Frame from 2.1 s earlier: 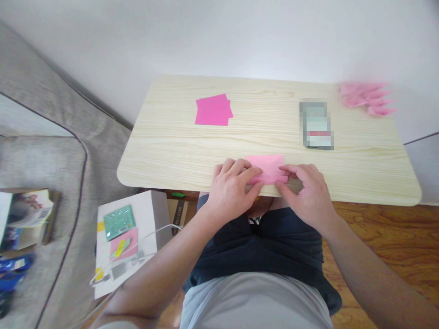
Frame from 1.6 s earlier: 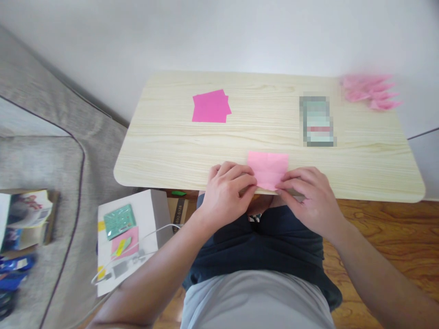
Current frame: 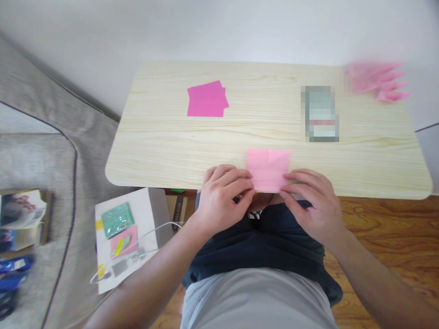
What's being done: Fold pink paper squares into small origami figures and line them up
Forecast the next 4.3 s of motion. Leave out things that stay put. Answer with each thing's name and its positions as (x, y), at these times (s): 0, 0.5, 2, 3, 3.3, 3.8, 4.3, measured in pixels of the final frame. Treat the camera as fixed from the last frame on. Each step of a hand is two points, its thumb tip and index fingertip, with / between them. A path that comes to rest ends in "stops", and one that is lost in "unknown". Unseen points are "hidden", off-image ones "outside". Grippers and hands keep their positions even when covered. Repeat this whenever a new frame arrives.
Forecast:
left hand: (251, 190)/(255, 190) (253, 185)/(255, 185) (254, 180)/(252, 181) (255, 179)/(251, 181) (254, 179)/(248, 181) stops
right hand: (286, 194)/(283, 190) (283, 189)/(282, 187) (275, 185)/(277, 184) (277, 180)/(284, 181) (277, 180)/(283, 181) (281, 179)/(285, 180) (280, 179)/(287, 181)

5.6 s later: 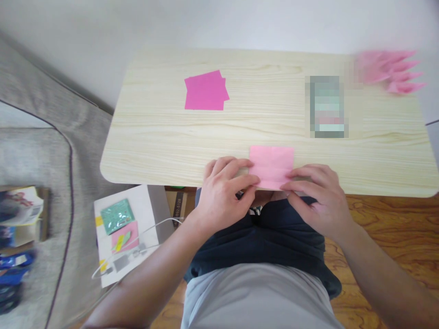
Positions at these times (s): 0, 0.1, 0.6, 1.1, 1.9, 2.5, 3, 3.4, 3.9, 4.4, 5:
light pink origami paper: (271, 167) (272, 168) (272, 167) (271, 164) (272, 164) (272, 165) (272, 165) (276, 166) (274, 168) (274, 169) (280, 176)
left hand: (253, 185)/(260, 185) (253, 187)/(259, 187) (255, 185)/(257, 185) (256, 177)/(256, 180) (259, 176)/(254, 182) (260, 176)/(254, 180) (254, 180)/(264, 177) (269, 194)/(277, 186) (268, 194)/(275, 189) (262, 194)/(270, 187) (263, 188)/(262, 177)
right hand: (289, 191)/(284, 190) (289, 193)/(285, 191) (289, 191)/(289, 185) (285, 181)/(290, 178) (287, 179)/(293, 180) (288, 181)/(296, 182) (293, 187)/(289, 180) (290, 193)/(288, 185) (290, 194)/(286, 185) (291, 194)/(286, 187) (285, 200)/(282, 203)

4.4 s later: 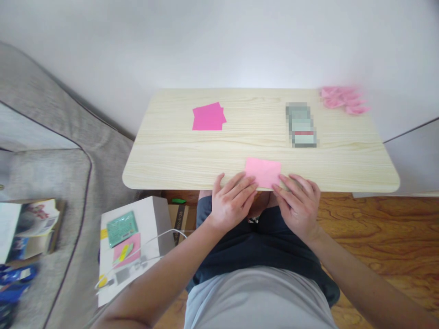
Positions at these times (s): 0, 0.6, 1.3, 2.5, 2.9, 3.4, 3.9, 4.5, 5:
left hand: (253, 193)/(260, 187) (253, 187)/(253, 179) (249, 186)/(253, 183) (253, 183)/(256, 177) (254, 192)/(255, 188) (254, 184)/(253, 184) (254, 178)/(250, 182) (254, 177)/(248, 182) (254, 178)/(246, 182)
right hand: (279, 194)/(273, 187) (273, 198)/(270, 200) (271, 188)/(268, 184) (272, 181)/(269, 175) (267, 193)/(265, 186) (266, 184)/(267, 181) (264, 180)/(267, 179) stops

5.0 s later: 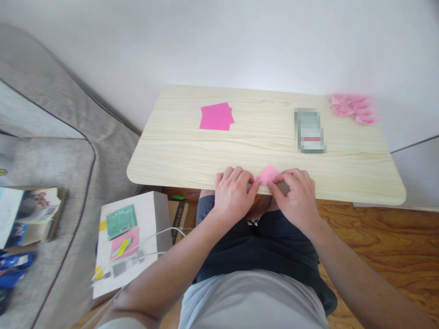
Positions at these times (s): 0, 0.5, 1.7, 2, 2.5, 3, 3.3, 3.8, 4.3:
light pink origami paper: (268, 175) (265, 174) (259, 176) (258, 171) (264, 175) (265, 170) stops
left hand: (260, 182)/(251, 185) (260, 184)/(253, 182) (253, 188)/(252, 175) (249, 191)/(255, 177) (251, 181)/(256, 174) (256, 183)/(259, 176) (255, 184)/(258, 183) (255, 186)/(256, 187) (254, 183)/(254, 185)
right hand: (271, 183)/(275, 184) (268, 186)/(269, 179) (263, 185)/(261, 163) (267, 179)/(263, 177) (282, 173)/(274, 176) (278, 184)/(275, 178) (278, 186)/(275, 185) (278, 188)/(277, 187) (276, 185)/(279, 184)

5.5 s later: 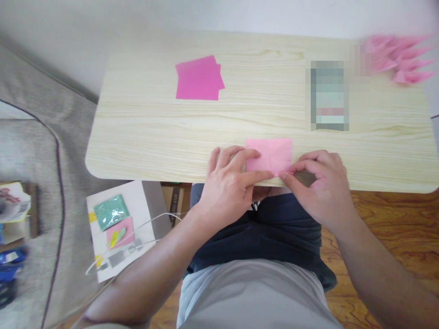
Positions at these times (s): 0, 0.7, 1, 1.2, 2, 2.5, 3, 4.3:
light pink origami paper: (269, 158) (269, 158) (269, 158) (270, 158) (268, 160) (274, 168) (268, 166) (263, 166)
left hand: (253, 180)/(273, 177) (245, 179)/(269, 178) (245, 178)/(269, 179) (241, 180)/(266, 180) (242, 185)/(251, 180) (248, 187)/(252, 185) (255, 188)/(262, 181) (250, 172)/(254, 166)
right hand: (283, 174)/(290, 174) (291, 172)/(297, 177) (292, 172)/(297, 177) (292, 174)/(295, 170) (270, 196)/(269, 177) (278, 198)/(279, 182) (273, 191)/(267, 189) (265, 192)/(268, 166)

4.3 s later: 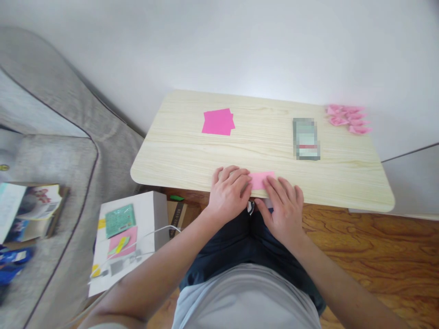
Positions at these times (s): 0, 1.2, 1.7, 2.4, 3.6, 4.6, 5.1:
left hand: (250, 185)/(253, 181) (252, 199)/(257, 196) (252, 193)/(253, 193) (257, 181)/(257, 180) (254, 182)/(259, 183) (264, 184)/(259, 182) (261, 189)/(259, 181)
right hand: (261, 201)/(263, 181) (267, 201)/(265, 197) (267, 192)/(267, 190) (269, 184)/(270, 179) (272, 189)/(268, 181) (271, 187)/(271, 181) (272, 186)/(268, 184)

